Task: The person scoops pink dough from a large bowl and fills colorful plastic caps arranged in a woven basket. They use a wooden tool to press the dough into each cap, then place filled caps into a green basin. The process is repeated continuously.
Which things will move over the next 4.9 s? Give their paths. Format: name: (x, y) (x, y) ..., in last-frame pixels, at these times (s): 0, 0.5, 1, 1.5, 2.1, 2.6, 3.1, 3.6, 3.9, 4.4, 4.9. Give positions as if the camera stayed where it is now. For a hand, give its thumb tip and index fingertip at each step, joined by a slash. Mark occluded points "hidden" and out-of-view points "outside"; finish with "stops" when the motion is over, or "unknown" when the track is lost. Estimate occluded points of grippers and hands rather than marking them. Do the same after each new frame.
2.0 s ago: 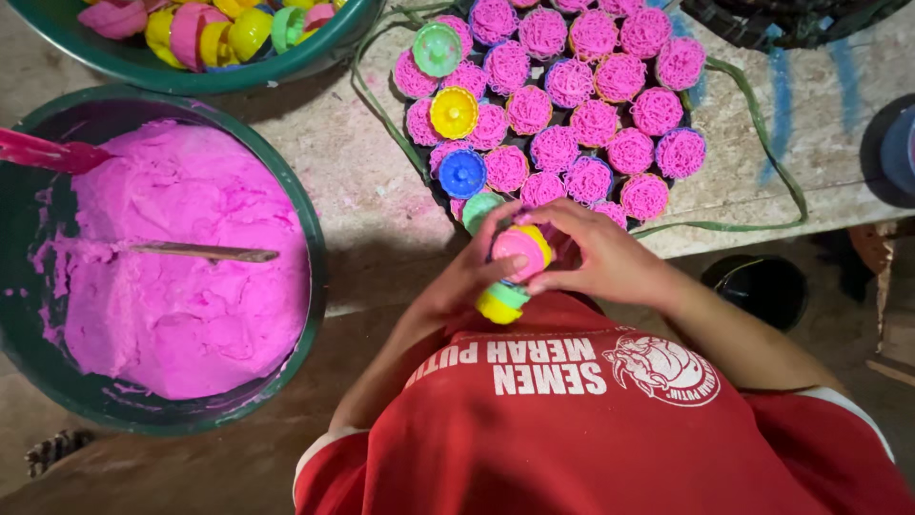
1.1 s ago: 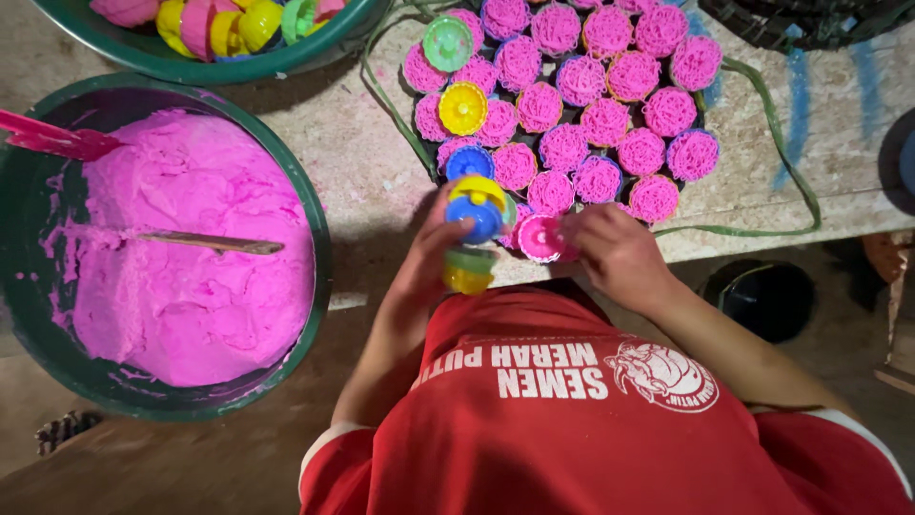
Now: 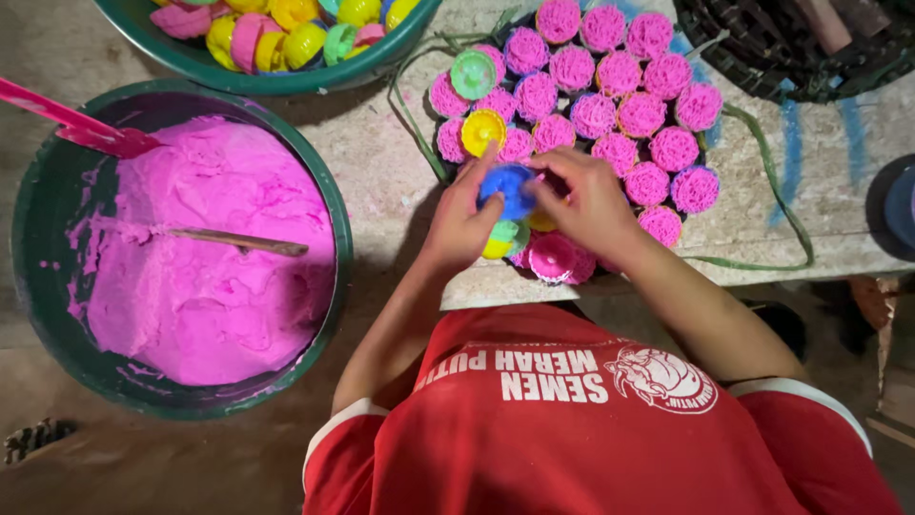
blue plastic cap: (508, 192) (511, 176) (514, 162) stops
yellow plastic cap: (495, 246) (496, 174) (519, 107) (507, 116) stops
green plastic cap: (505, 232) (493, 149) (523, 88) (515, 53) (511, 62) (507, 69) stops
yellow plastic cap: hidden hidden hidden hidden hidden hidden hidden (380, 60) (581, 195) (566, 39) (533, 25)
green plastic cap: hidden hidden hidden hidden hidden hidden hidden (342, 33) (459, 236) (471, 192) (478, 182)
yellow plastic cap: hidden hidden hidden hidden hidden hidden hidden hidden (483, 279) (475, 226) (477, 216)
left hand: (496, 201)/(493, 149) (477, 127)/(471, 82) (465, 124)/(449, 102) (457, 132)/(445, 125) (451, 144)/(432, 132) (419, 223)/(406, 207) (417, 219)/(406, 207) (350, 183)/(374, 142) (407, 217)/(474, 203) (448, 182)/(492, 181) (462, 177)/(482, 164)
right hand: (536, 188)/(535, 166) (528, 133)/(495, 149) (530, 73)/(541, 60) (528, 37)/(524, 26) (474, 92)/(468, 76) outside (348, 54)/(325, 18) (367, 78)/(320, 49) (523, 185)/(476, 157) (578, 6)/(577, 3) (517, 37)/(519, 15)

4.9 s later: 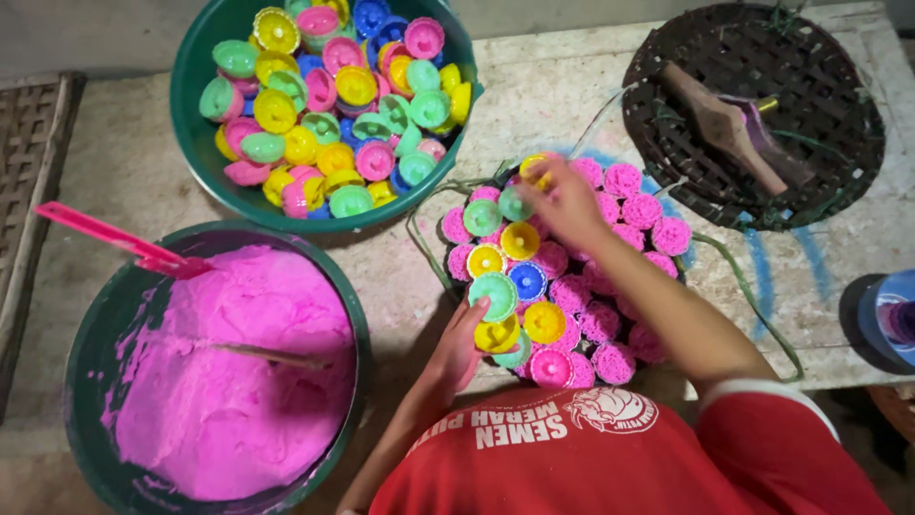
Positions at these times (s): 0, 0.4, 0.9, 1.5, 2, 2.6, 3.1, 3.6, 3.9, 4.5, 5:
green plastic cap: (492, 296) (568, 171) (573, 161) stops
yellow plastic cap: (496, 333) (506, 326) (499, 318) (558, 211) hidden hidden (554, 220) stops
green plastic cap: hidden hidden hidden hidden hidden (375, 146) (541, 350) (574, 250) (574, 259) stops
yellow plastic cap: hidden hidden hidden hidden hidden (350, 155) (500, 351) (499, 339) (554, 337) (605, 382) (600, 378)
green plastic cap: hidden hidden hidden hidden hidden hidden hidden (525, 350) (531, 342) (544, 326) (598, 337)
blue plastic cap: hidden hidden hidden hidden hidden (392, 188) (508, 390) (505, 377) (534, 365) (535, 353) (539, 317)
left hand: (482, 298)/(498, 285) (502, 298)/(519, 285) (492, 297)/(500, 277) (496, 300)/(477, 265) (442, 331)/(429, 300) (389, 294)/(400, 265) (475, 326)/(528, 327) (467, 319)/(522, 319) (531, 309)/(567, 326) (534, 328)/(557, 299) (536, 299)/(538, 262)
right hand: (525, 191)/(526, 175) (581, 161)/(579, 148) (582, 167)/(592, 141) (571, 204)/(575, 191) (356, 215)/(334, 170) (361, 165)/(343, 139) (539, 336)/(516, 313) (586, 242)/(590, 228) (558, 323)/(545, 308) (611, 357)/(613, 338) (610, 328)/(611, 316)

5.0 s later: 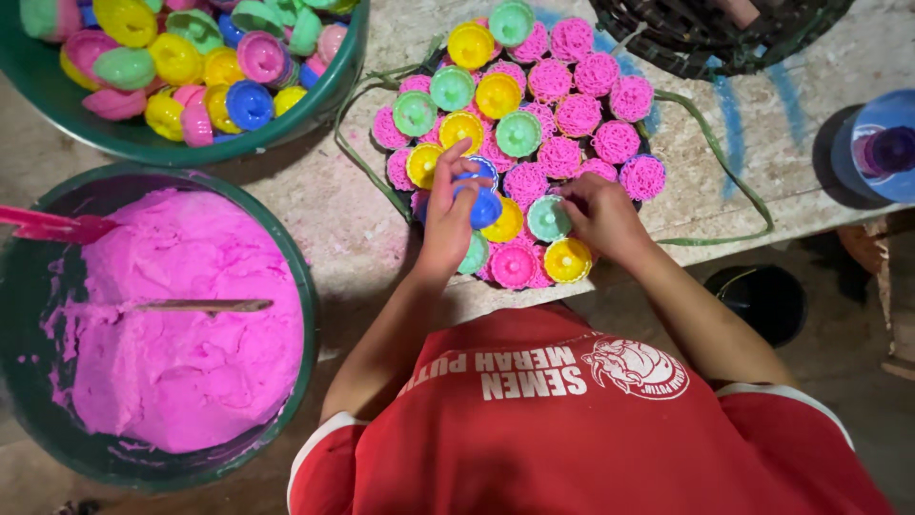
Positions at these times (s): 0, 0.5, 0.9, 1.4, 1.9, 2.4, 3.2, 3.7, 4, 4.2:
green plastic cap: (519, 133) (519, 133) (519, 133) (501, 140) (490, 154) (500, 164) stops
blue plastic cap: (480, 207) (541, 165) (532, 168) (532, 169) (533, 169) (533, 170) (533, 170) hidden hidden hidden
green plastic cap: hidden hidden hidden hidden hidden hidden (348, 7) (617, 208) (612, 249) (603, 247)
pink plastic cap: hidden hidden hidden hidden hidden hidden outside (600, 200) (595, 224) (583, 211)
blue plastic cap: hidden hidden hidden hidden hidden hidden outside (591, 198) (581, 221) (570, 209)
pink plastic cap: hidden hidden hidden hidden hidden hidden outside (580, 196) (569, 217) (558, 208)
left hand: (474, 188)/(469, 146) (516, 178)/(490, 123) (500, 200)/(464, 147) (368, 248)/(309, 192) (222, 96)/(174, 38) (272, 51)/outside (344, 44)/outside (600, 239)/(620, 157) (601, 255)/(605, 181) (592, 244)/(585, 172)
right hand: (560, 205)/(560, 191) (550, 156)/(551, 146) (546, 160)/(546, 136) (507, 153)/(503, 138) (495, 168)/(485, 143) (560, 148)/(563, 126) (544, 144)/(535, 121) (614, 185)/(597, 165) (631, 227)/(617, 222) (614, 240)/(620, 211)

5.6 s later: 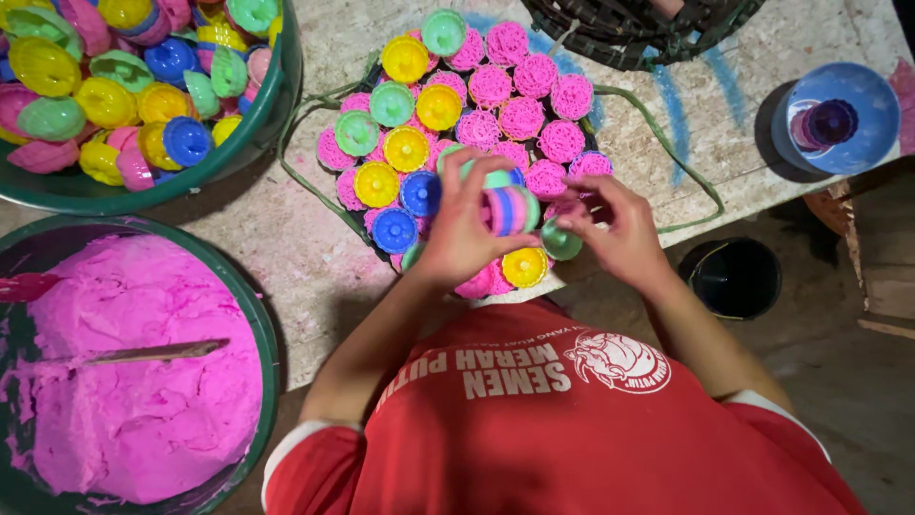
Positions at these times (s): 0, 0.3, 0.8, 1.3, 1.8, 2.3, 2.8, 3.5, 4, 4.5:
green plastic cap: (530, 210) (552, 187) (549, 187) (540, 193) stops
green plastic cap: hidden hidden (502, 144) (535, 153) (592, 194) (585, 183) stops
pink plastic cap: (519, 210) (545, 187) (529, 174) (538, 182) (514, 171) (560, 144) (532, 149) (535, 141) stops
blue plastic cap: (508, 210) (535, 186) (517, 173) (519, 171) (499, 171) (553, 133) (528, 143) (489, 127) stops
pink plastic cap: (496, 212) (518, 185) (499, 174) (504, 172) (487, 167) (573, 121) (550, 136) (505, 62) (464, 54) (467, 65)
left hand: (534, 249)/(509, 168) (555, 226)/(540, 146) (538, 208)/(510, 136) (538, 195)/(536, 139) (515, 164)/(516, 137) (539, 133)/(547, 91) (417, 158)/(411, 116) (419, 192)/(410, 155) (446, 93)/(400, 31) (259, 81)/(219, 45)
right hand: (560, 221)/(569, 187) (558, 186)/(548, 169) (562, 187)/(556, 169) (558, 199)/(564, 137) (605, 183)/(604, 167) (580, 117)/(570, 109) (551, 123)/(557, 109) (517, 43)/(513, 38) (478, 34)/(481, 5) (494, 64)/(492, 48)

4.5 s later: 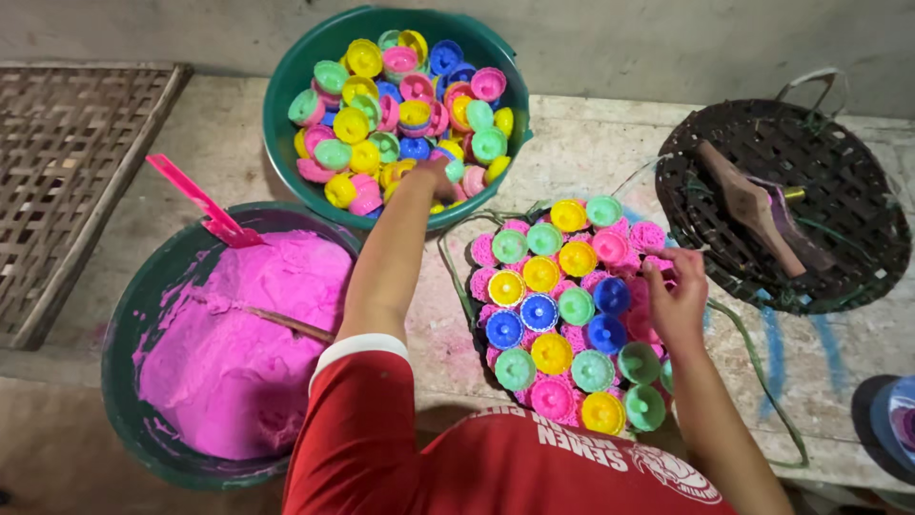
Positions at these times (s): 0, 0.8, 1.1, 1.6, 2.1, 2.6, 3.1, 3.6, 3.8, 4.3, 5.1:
blue plastic cap: hidden (605, 184) (652, 208) (644, 226) (637, 228) stops
green plastic cap: hidden (602, 145) (602, 203) (612, 226) (659, 269) (653, 272) (645, 280) (635, 280) stops
yellow plastic cap: hidden hidden hidden hidden (694, 247) (691, 243) (668, 251) (671, 252) (665, 260) stops
left hand: (457, 193)/(444, 161) (608, 157)/(607, 132) (614, 205)/(615, 181) (610, 229)/(617, 205) (650, 264)/(655, 262) (647, 264)/(655, 262) (633, 273)/(634, 273) (617, 228)/(631, 217) (488, 143)/(489, 127) (434, 180)/(436, 158) (627, 292)/(634, 242)
right hand: (646, 262)/(649, 251) (617, 219)/(645, 192) (683, 206)/(686, 193) (660, 222)/(667, 208) (698, 267)/(704, 260) (692, 269)/(692, 261) (674, 278)/(673, 268) (681, 284)/(675, 271) (709, 300)/(697, 273) (740, 314)/(725, 286) (688, 342)/(682, 329)

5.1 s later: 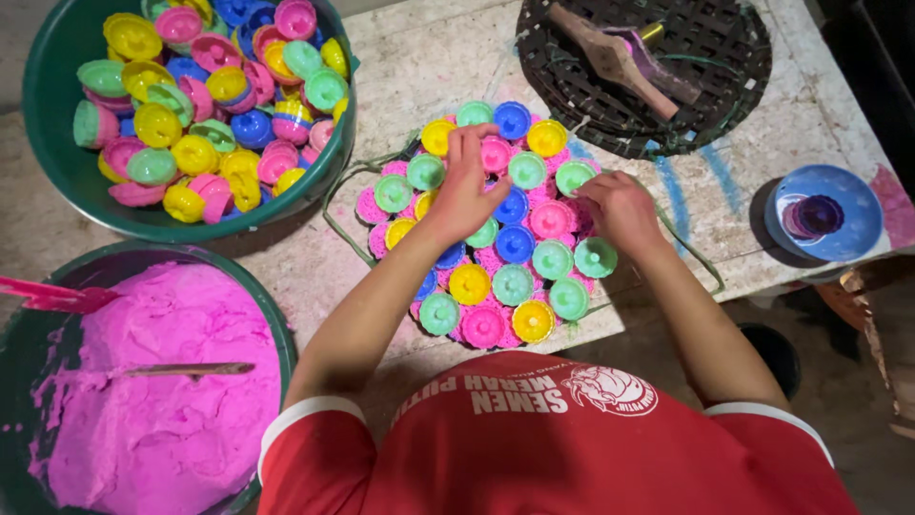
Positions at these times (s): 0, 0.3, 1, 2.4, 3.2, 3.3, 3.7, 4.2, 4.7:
wooden dough press: (615, 60) (615, 60) (615, 45) (108, 514) outside outside outside outside outside
flat wooden stick: (190, 369) (190, 369) (190, 369) hidden (46, 420) (41, 441) (41, 451) outside outside
left hand: (508, 179)/(494, 125) (448, 211)/(429, 173) (389, 295)/(372, 268) outside outside outside outside outside outside
right hand: (587, 204)/(577, 193) (589, 199)/(575, 186) (631, 88)/(641, 86) outside (57, 458)/(25, 444) (54, 464)/(11, 468) (5, 503)/outside outside outside

